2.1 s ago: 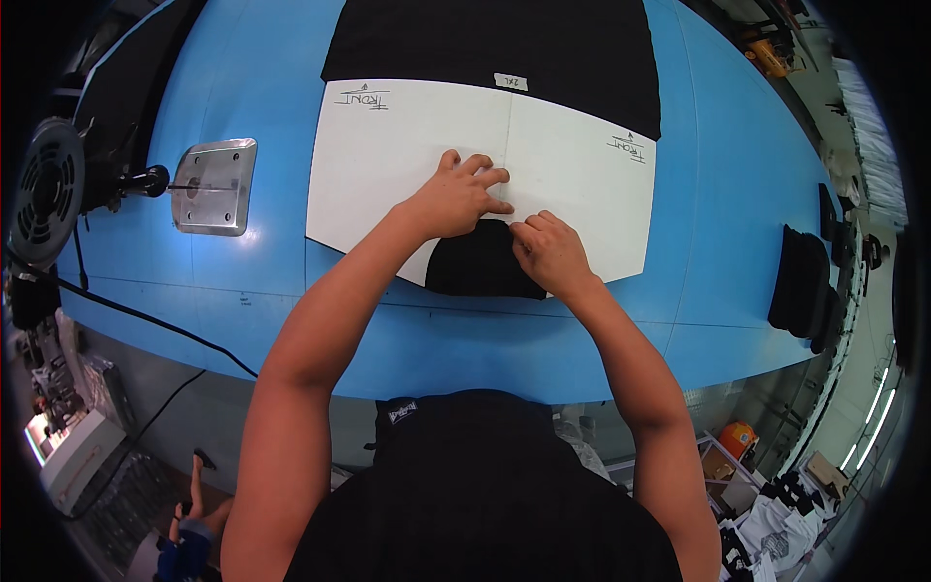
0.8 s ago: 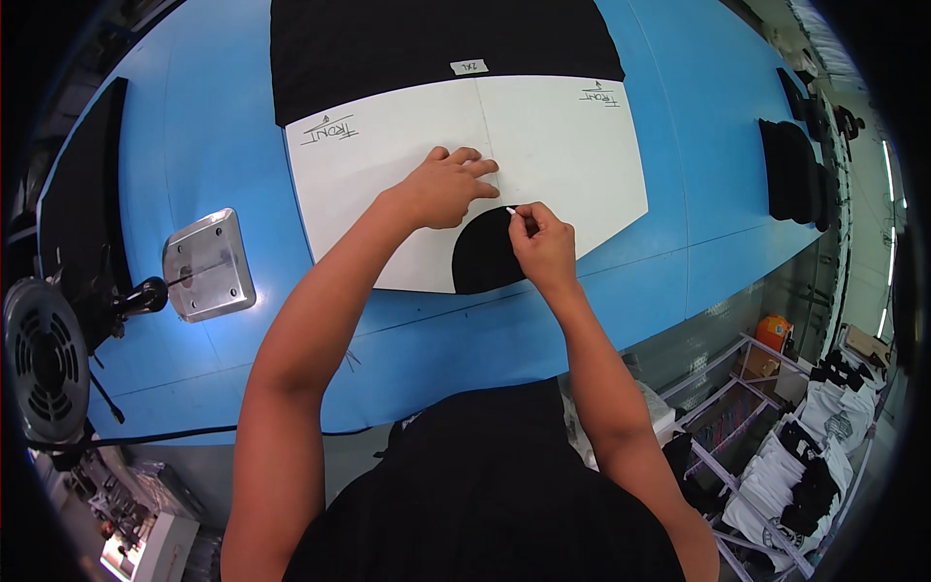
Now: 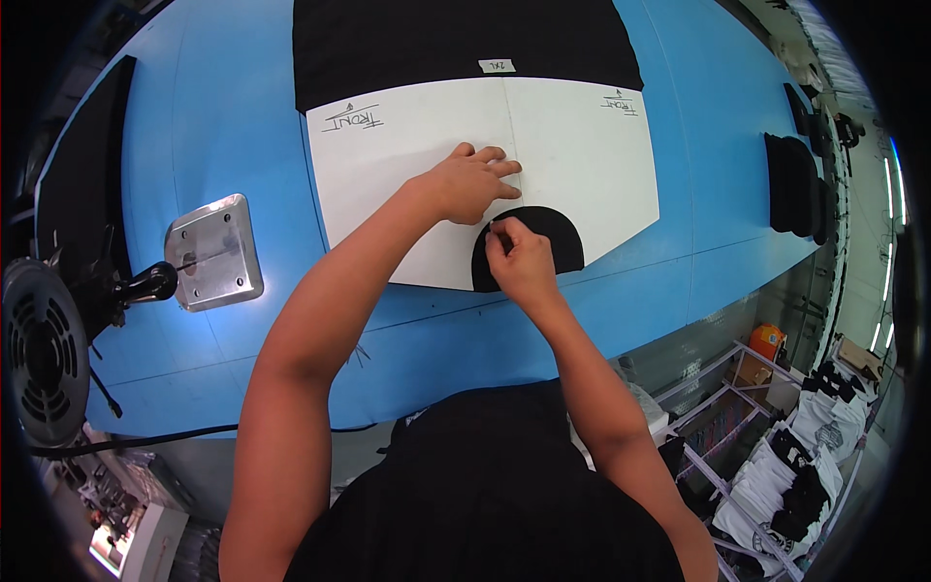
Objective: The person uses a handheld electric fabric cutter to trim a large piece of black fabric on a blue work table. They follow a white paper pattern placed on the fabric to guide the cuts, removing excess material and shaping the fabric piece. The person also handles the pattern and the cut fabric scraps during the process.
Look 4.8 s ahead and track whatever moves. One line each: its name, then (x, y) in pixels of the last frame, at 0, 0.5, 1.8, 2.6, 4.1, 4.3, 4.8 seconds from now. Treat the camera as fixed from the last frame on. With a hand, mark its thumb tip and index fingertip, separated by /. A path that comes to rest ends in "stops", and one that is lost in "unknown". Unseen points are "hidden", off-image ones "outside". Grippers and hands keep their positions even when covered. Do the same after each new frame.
white paper pattern: (492, 160) (492, 160) (756, 181) (744, 203) (740, 181) stops
small white chalk: (492, 227) hidden (744, 270) hidden hidden hidden hidden
silver electric fabric cutter: (73, 327) (73, 327) (73, 327) (73, 327) (73, 327) (44, 304) (80, 372)
left hand: (468, 202)/(512, 197) (467, 206)/(509, 193) (758, 72)/(757, 54) (593, 287)/(586, 282) (346, 401)/(316, 394) (378, 429)/(365, 406) (317, 437)/(340, 402)
right hand: (493, 236)/(495, 237) (493, 356)/(497, 354) (740, 282)/(738, 272) (696, 217)/(705, 205) (310, 300)/(284, 255) (169, 245)/(162, 205) (198, 341)/(197, 304)

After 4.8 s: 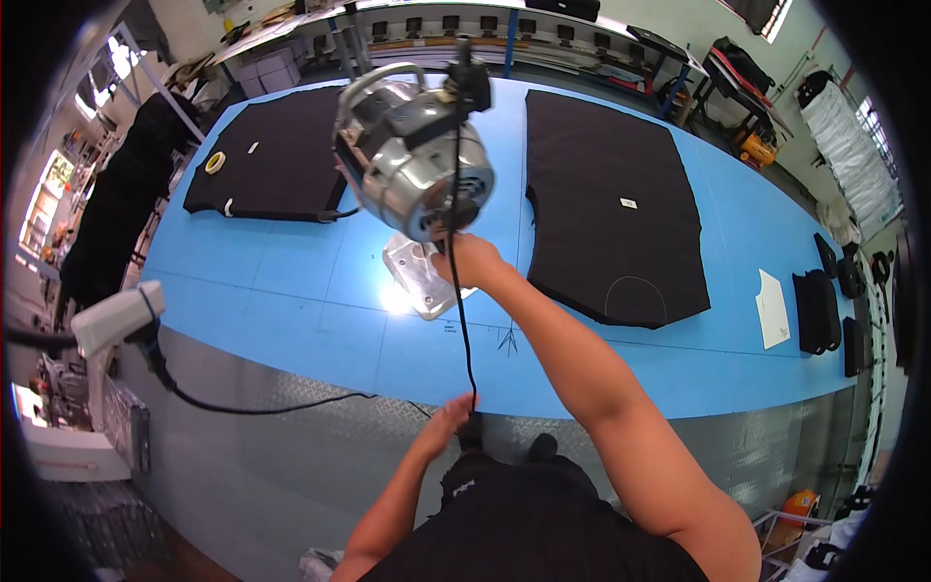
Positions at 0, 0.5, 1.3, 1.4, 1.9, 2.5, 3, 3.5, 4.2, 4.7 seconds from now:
silver electric fabric cutter: (415, 167) (595, 317) (721, 332) (723, 327) (753, 352) (758, 393) (753, 384) (755, 385) stops
left hand: (451, 401)/(471, 395) (504, 338)/(519, 333) (697, 394)/(695, 380) (701, 419)/(700, 407) (592, 330)/(583, 336) (596, 312)/(595, 317) (597, 312)/(598, 316) (638, 343)/(648, 323) (633, 351)/(649, 332) (629, 356)/(646, 336)
right hand: (437, 258)/(442, 243) (541, 333)/(531, 317) (684, 367)/(680, 345) (693, 372)/(692, 347) (722, 396)/(727, 375) (721, 413)/(731, 392) (707, 407)/(717, 394) (700, 401)/(709, 398) (706, 397)/(722, 389) (708, 391)/(722, 383)

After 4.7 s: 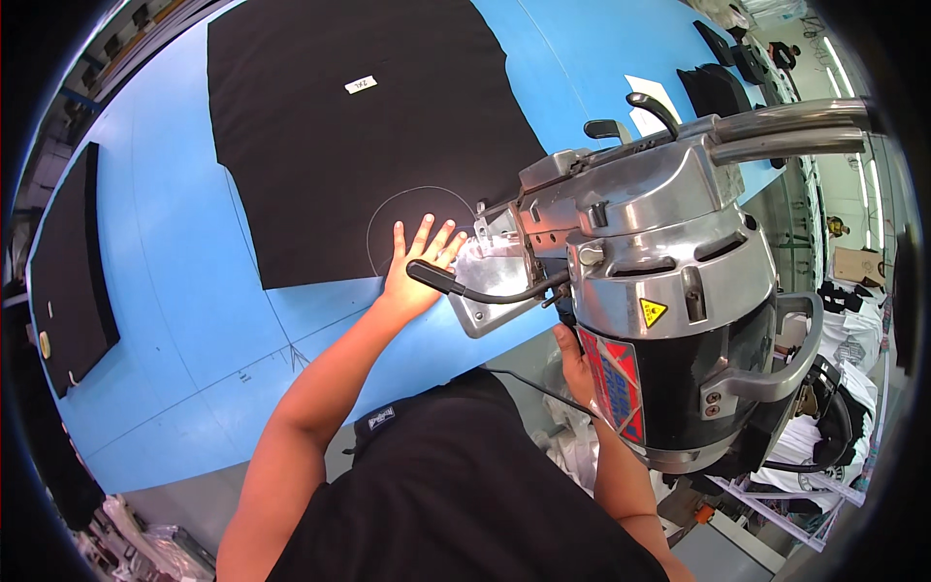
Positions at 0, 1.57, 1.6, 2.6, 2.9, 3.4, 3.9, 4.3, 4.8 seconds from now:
silver electric fabric cutter: (652, 276) (657, 284) (658, 285) (651, 272) (652, 272) (652, 264) (659, 256) (659, 245) (653, 229)
right hand: (555, 329)/(584, 298) (555, 325)/(583, 301) (555, 326)/(582, 302) (553, 316)/(578, 293) (553, 315)/(574, 292) (555, 310)/(575, 287) (559, 307)/(584, 288) (559, 301)/(580, 278) (560, 289)/(582, 268)

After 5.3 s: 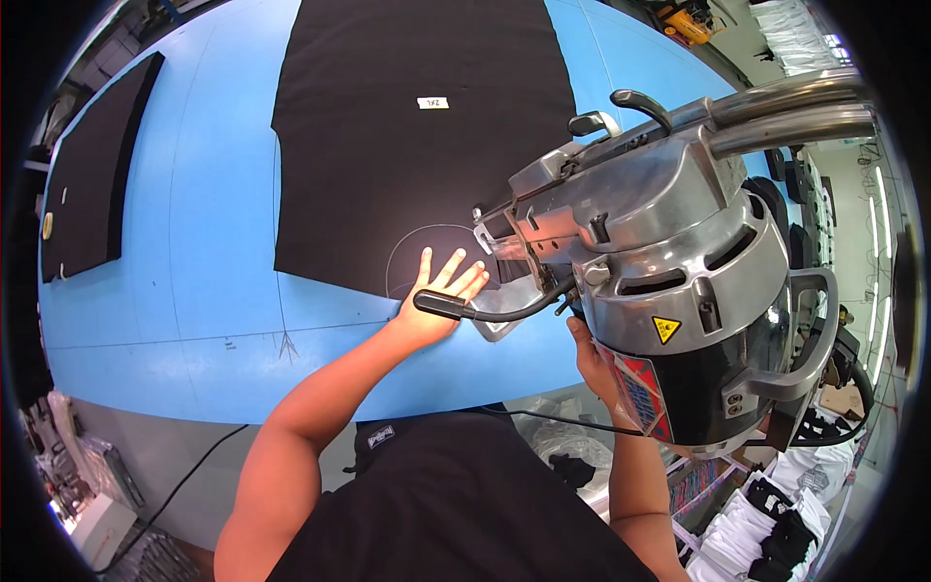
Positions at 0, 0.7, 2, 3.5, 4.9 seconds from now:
silver electric fabric cutter: (662, 279) (663, 257) (659, 214) (651, 151) (609, 100)
left hand: (462, 301)/(484, 274) (460, 308)/(485, 274) (470, 308)/(486, 277) (470, 303)/(451, 283) (451, 284)/(444, 301)
right hand: (567, 325)/(590, 304) (576, 312)/(599, 285) (582, 281)/(592, 250) (585, 238)/(590, 199) (561, 221)/(557, 187)

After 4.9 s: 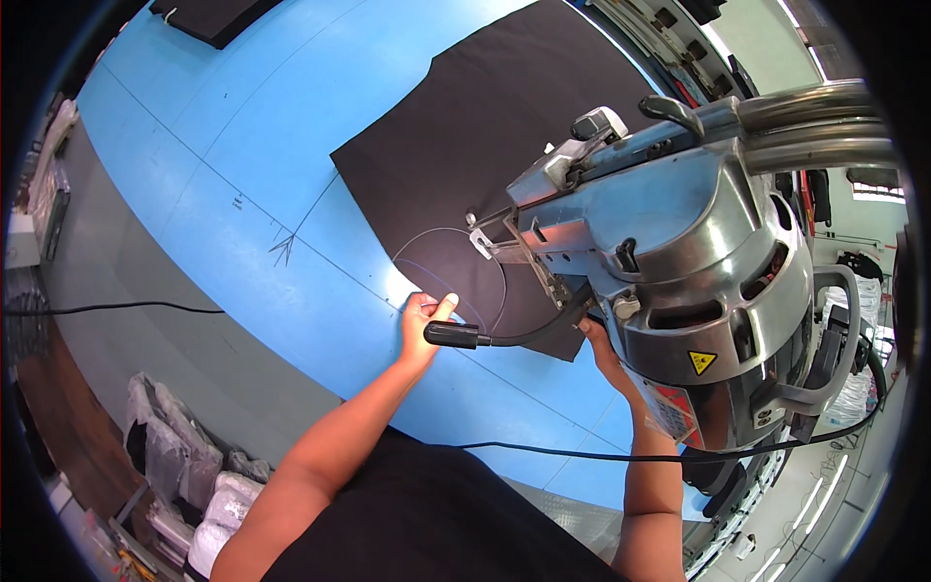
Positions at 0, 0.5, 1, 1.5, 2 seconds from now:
silver electric fabric cutter: (681, 274) (678, 262) (678, 247) (671, 236) (665, 223)
right hand: (578, 327)/(593, 298) (577, 318)/(594, 288) (579, 308)/(592, 272) (572, 297)/(588, 261) (569, 290)/(580, 249)

